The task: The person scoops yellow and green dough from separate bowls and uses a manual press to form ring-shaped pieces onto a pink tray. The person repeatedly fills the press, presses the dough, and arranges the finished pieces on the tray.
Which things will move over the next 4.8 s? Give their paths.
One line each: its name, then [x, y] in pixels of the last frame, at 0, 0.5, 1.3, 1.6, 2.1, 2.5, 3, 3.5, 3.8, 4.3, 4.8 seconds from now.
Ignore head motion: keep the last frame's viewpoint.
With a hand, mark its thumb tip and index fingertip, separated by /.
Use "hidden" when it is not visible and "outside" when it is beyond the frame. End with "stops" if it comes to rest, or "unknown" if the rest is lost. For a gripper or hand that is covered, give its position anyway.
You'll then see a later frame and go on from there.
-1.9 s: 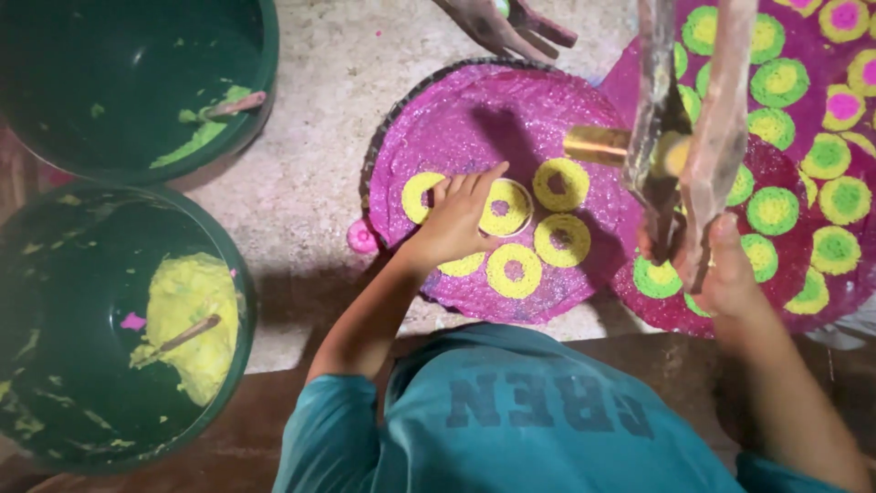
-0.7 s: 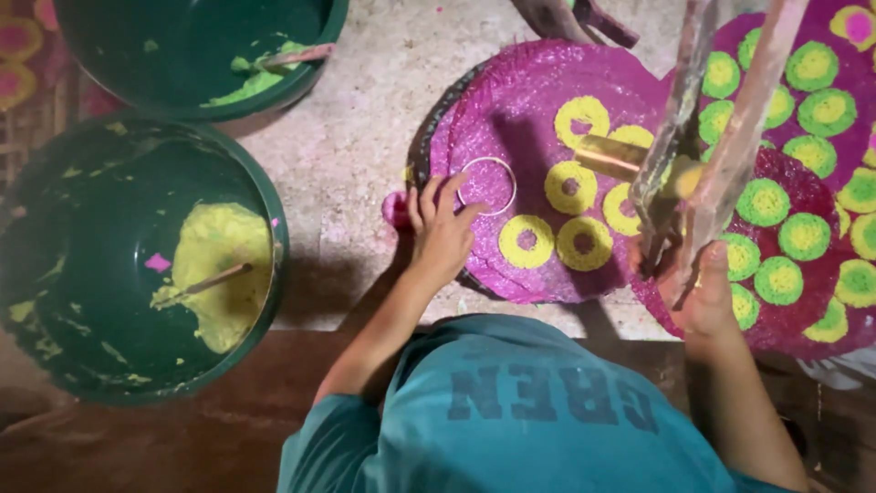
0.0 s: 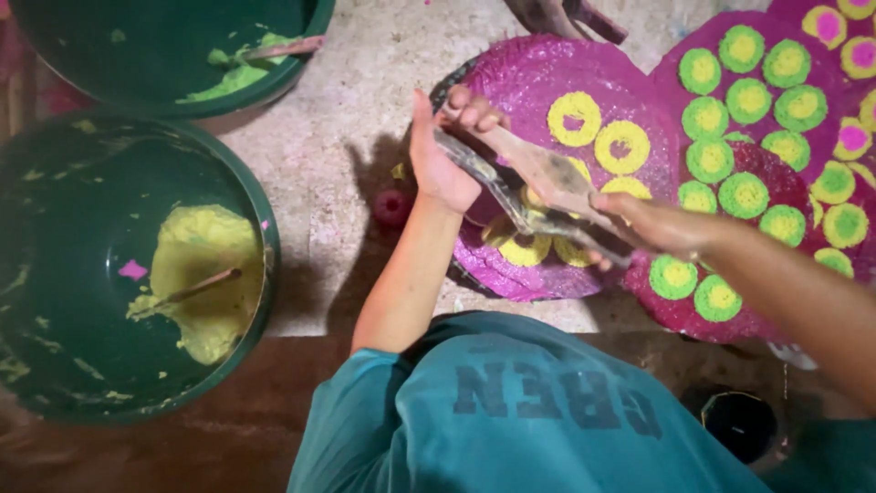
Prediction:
wooden dough press with brass nozzle and yellow dough: [538, 189] [507, 172] [526, 162] [611, 119] [720, 184] [764, 208] [754, 223] [508, 290] [443, 402] outside outside
thin white ring mold: hidden hidden [483, 200] [481, 198] [444, 133] [134, 122] [510, 144] [502, 147] stops
left hand: [414, 88]/[457, 102] [388, 109]/[413, 129] [407, 102]/[429, 118] [487, 202]/[469, 131] [439, 179]/[403, 97] [193, 135]/[111, 75] [516, 178]/[508, 89] [531, 339]/[559, 260] [496, 383]/[522, 305] [209, 323]/[179, 249] [48, 418]/outside
right hand: [591, 194]/[580, 240] [549, 177]/[558, 206] [570, 167]/[576, 185] [663, 151]/[640, 179] [761, 252]/[691, 241] [782, 274]/[718, 254] [761, 296]/[697, 270] [578, 345]/[594, 296] [527, 436]/[528, 356] outside/[268, 491] outside

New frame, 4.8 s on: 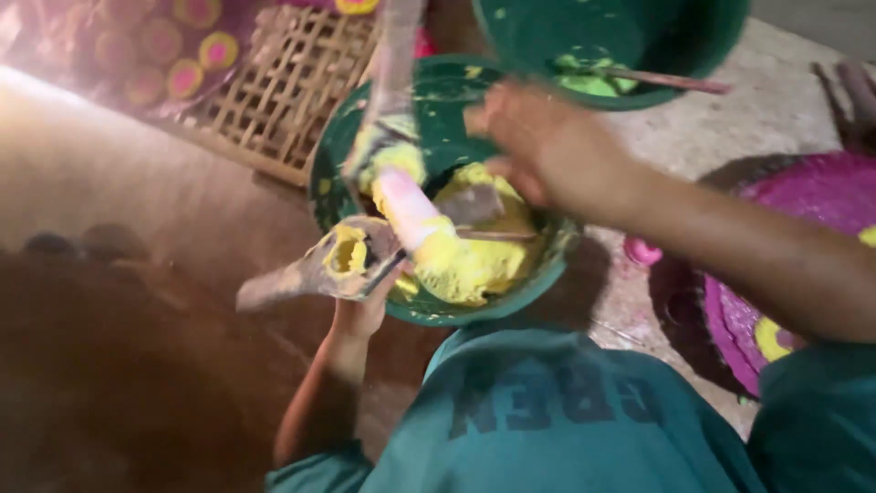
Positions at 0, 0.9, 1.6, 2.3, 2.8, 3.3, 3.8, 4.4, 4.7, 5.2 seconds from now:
wooden dough press with brass nozzle and yellow dough: [367, 226] [347, 269] [378, 245] [417, 236] [357, 222] [370, 199] [332, 194] [737, 315] [851, 369] outside
wooden spatula with yellow dough: [490, 236] hidden [546, 254] [488, 241] [431, 205] [450, 196] [494, 264] [523, 249] [538, 242] [538, 242]
left hand: [406, 272]/[380, 231] [377, 258]/[329, 232] [399, 248]/[360, 213] [444, 253]/[426, 206] [391, 222]/[350, 188] [404, 212]/[366, 181] [380, 218]/[364, 198] [678, 335]/[697, 274] [814, 350]/[833, 339] outside
right hand: [490, 173]/[475, 121] [451, 240]/[452, 231] [560, 268]/[539, 259] [581, 254]/[568, 241] [561, 242]/[497, 187] [499, 226]/[477, 201] [518, 274]/[489, 238] outside outside outside/[868, 414]

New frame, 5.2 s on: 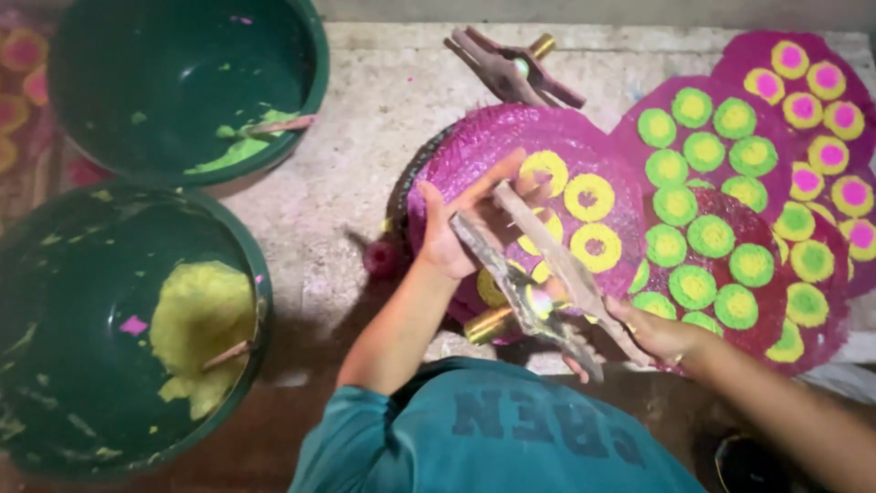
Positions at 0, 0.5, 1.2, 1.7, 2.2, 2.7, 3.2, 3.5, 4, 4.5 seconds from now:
wooden dough press with brass nozzle and yellow dough: [547, 288] [505, 158] [500, 146] [565, 167] [683, 197] [712, 223] [585, 139] [422, 69] [380, 101] [380, 101]
wooden dough press with brass nozzle and green dough: [513, 68] [513, 68] [513, 68] [513, 68] [513, 68] [513, 68] [513, 68] [513, 68] [516, 76] [533, 45]
thin white ring mold: [493, 208] [493, 208] [493, 208] [493, 208] [496, 202] [475, 178] [344, 285] [345, 321] [344, 325] hidden
left hand: [420, 184]/[517, 158] [395, 92]/[422, 108] [405, 85]/[424, 102] [467, 126]/[493, 119] [506, 232]/[485, 160] [481, 212]/[460, 148] [365, 304]/[312, 257] [366, 338]/[316, 300] [353, 324]/[316, 296] [383, 226]/[364, 190]
right hand: [608, 292]/[565, 334] [562, 184]/[564, 233] [543, 177]/[555, 208] [631, 198]/[625, 223] [723, 261]/[655, 250] [741, 290]/[680, 262] [594, 188]/[576, 191] [417, 107]/[443, 96] [482, 80]/[508, 33] [547, 87]/[569, 73]

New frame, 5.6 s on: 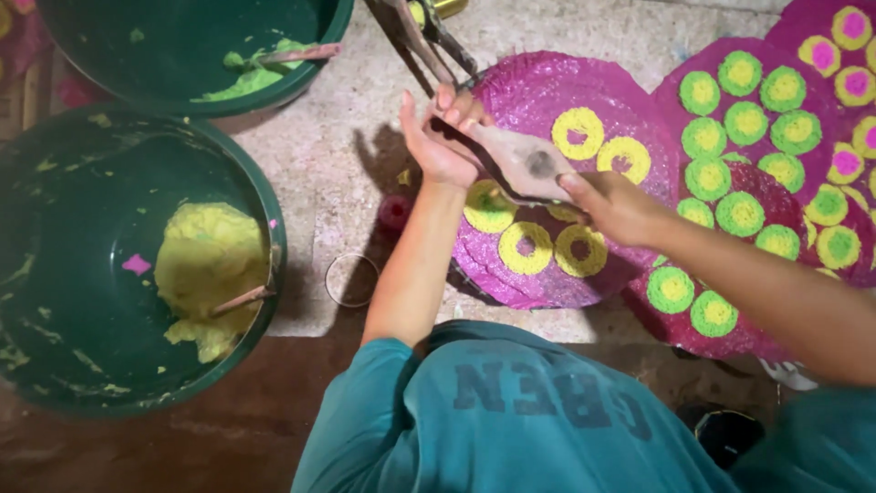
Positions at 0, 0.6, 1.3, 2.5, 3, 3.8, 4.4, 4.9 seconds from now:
wooden dough press with brass nozzle and green dough: [527, 164] [568, 203] [621, 206] [590, 157] [548, 135] [368, 358] outside outside
left hand: [399, 89]/[440, 106] [456, 118]/[488, 140] [520, 113]/[545, 133] [495, 68]/[517, 91] [453, 40]/[477, 67] [400, 404]/[422, 365] outside/[91, 484] [32, 224]/[46, 185]
right hand: [564, 178]/[567, 208] [607, 221]/[609, 259] [666, 226]/[659, 259] [622, 175]/[617, 198] [581, 151]/[580, 165] [454, 387]/[453, 291] outside/[203, 469] outside

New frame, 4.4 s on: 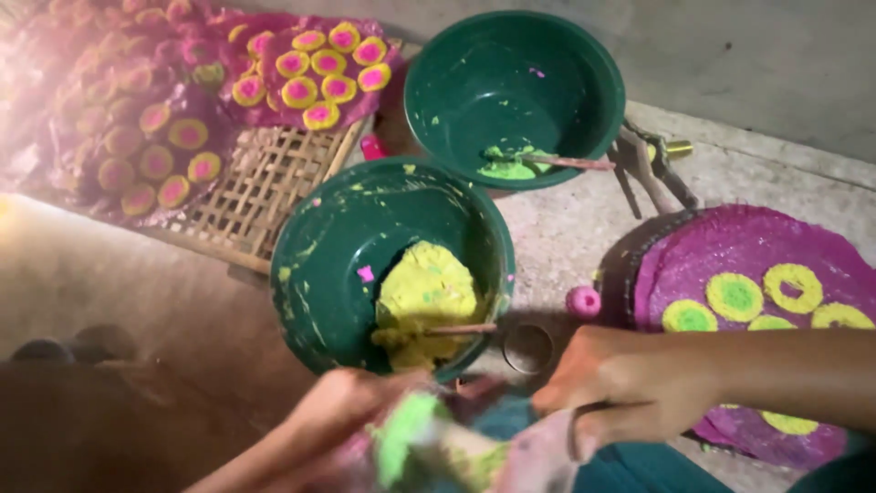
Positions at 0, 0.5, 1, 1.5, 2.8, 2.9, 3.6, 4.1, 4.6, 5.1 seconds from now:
wooden dough press with brass nozzle and green dough: [472, 449] [389, 168] [408, 97] [407, 99] [432, 261] [432, 268] [370, 232] [358, 224] [367, 264] [408, 212]
wooden spatula with green dough: [558, 162] [558, 162] [543, 133] [498, 149] [537, 252] [524, 272] [457, 254] [480, 207] [490, 178] [474, 209]
left hand: [417, 447]/[447, 410] [397, 215]/[408, 194] [427, 109]/[409, 87] [429, 108]/[411, 85] [441, 282]/[432, 240] [445, 285]/[441, 246] [392, 239]/[380, 208] [379, 244]/[368, 224] [380, 306]/[387, 280] [437, 254]/[431, 232]
right hand: [574, 454]/[582, 429] [478, 87]/[464, 33] [545, 137]/[534, 137] [498, 161]/[485, 156] [492, 289]/[481, 274] [477, 296]/[469, 279] [489, 282]/[459, 253] [514, 234]/[490, 207] [525, 192]/[497, 168] [488, 231]/[478, 206]

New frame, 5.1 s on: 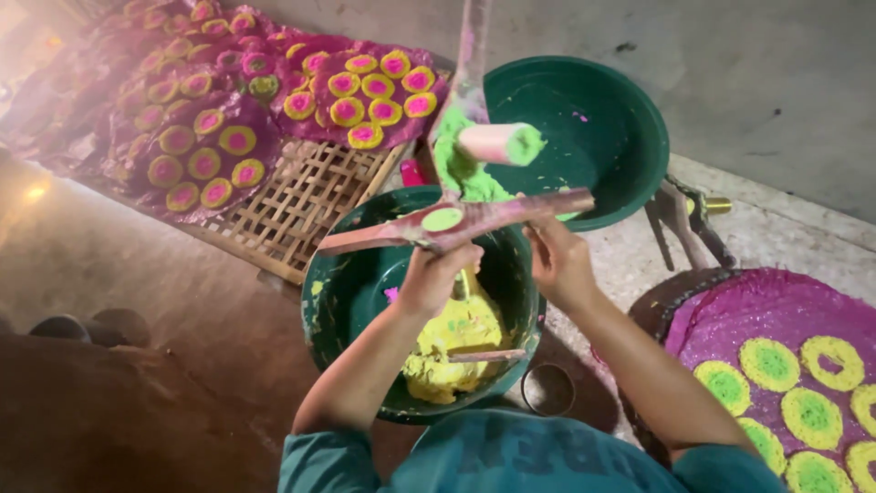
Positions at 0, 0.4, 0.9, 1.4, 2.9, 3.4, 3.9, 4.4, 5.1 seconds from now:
wooden dough press with brass nozzle and green dough: [452, 203] [417, 172] [545, 268] [566, 392] [828, 430] [800, 407] outside [874, 418] [875, 379]
wooden spatula with green dough: [517, 214] [505, 199] [661, 199] [661, 199] hidden hidden hidden hidden hidden
left hand: [474, 249]/[471, 226] [441, 212]/[435, 189] [515, 329]/[537, 303] [573, 399]/[607, 382] [702, 287]/[795, 285] [688, 279]/[726, 289] [756, 282]/[787, 289] [754, 277]/[788, 293] [777, 246]/[817, 260]
right hand: [528, 235]/[523, 208] [526, 220]/[516, 196] [637, 220]/[607, 146] [631, 416]/[628, 393] outside [862, 455]/outside outside outside outside

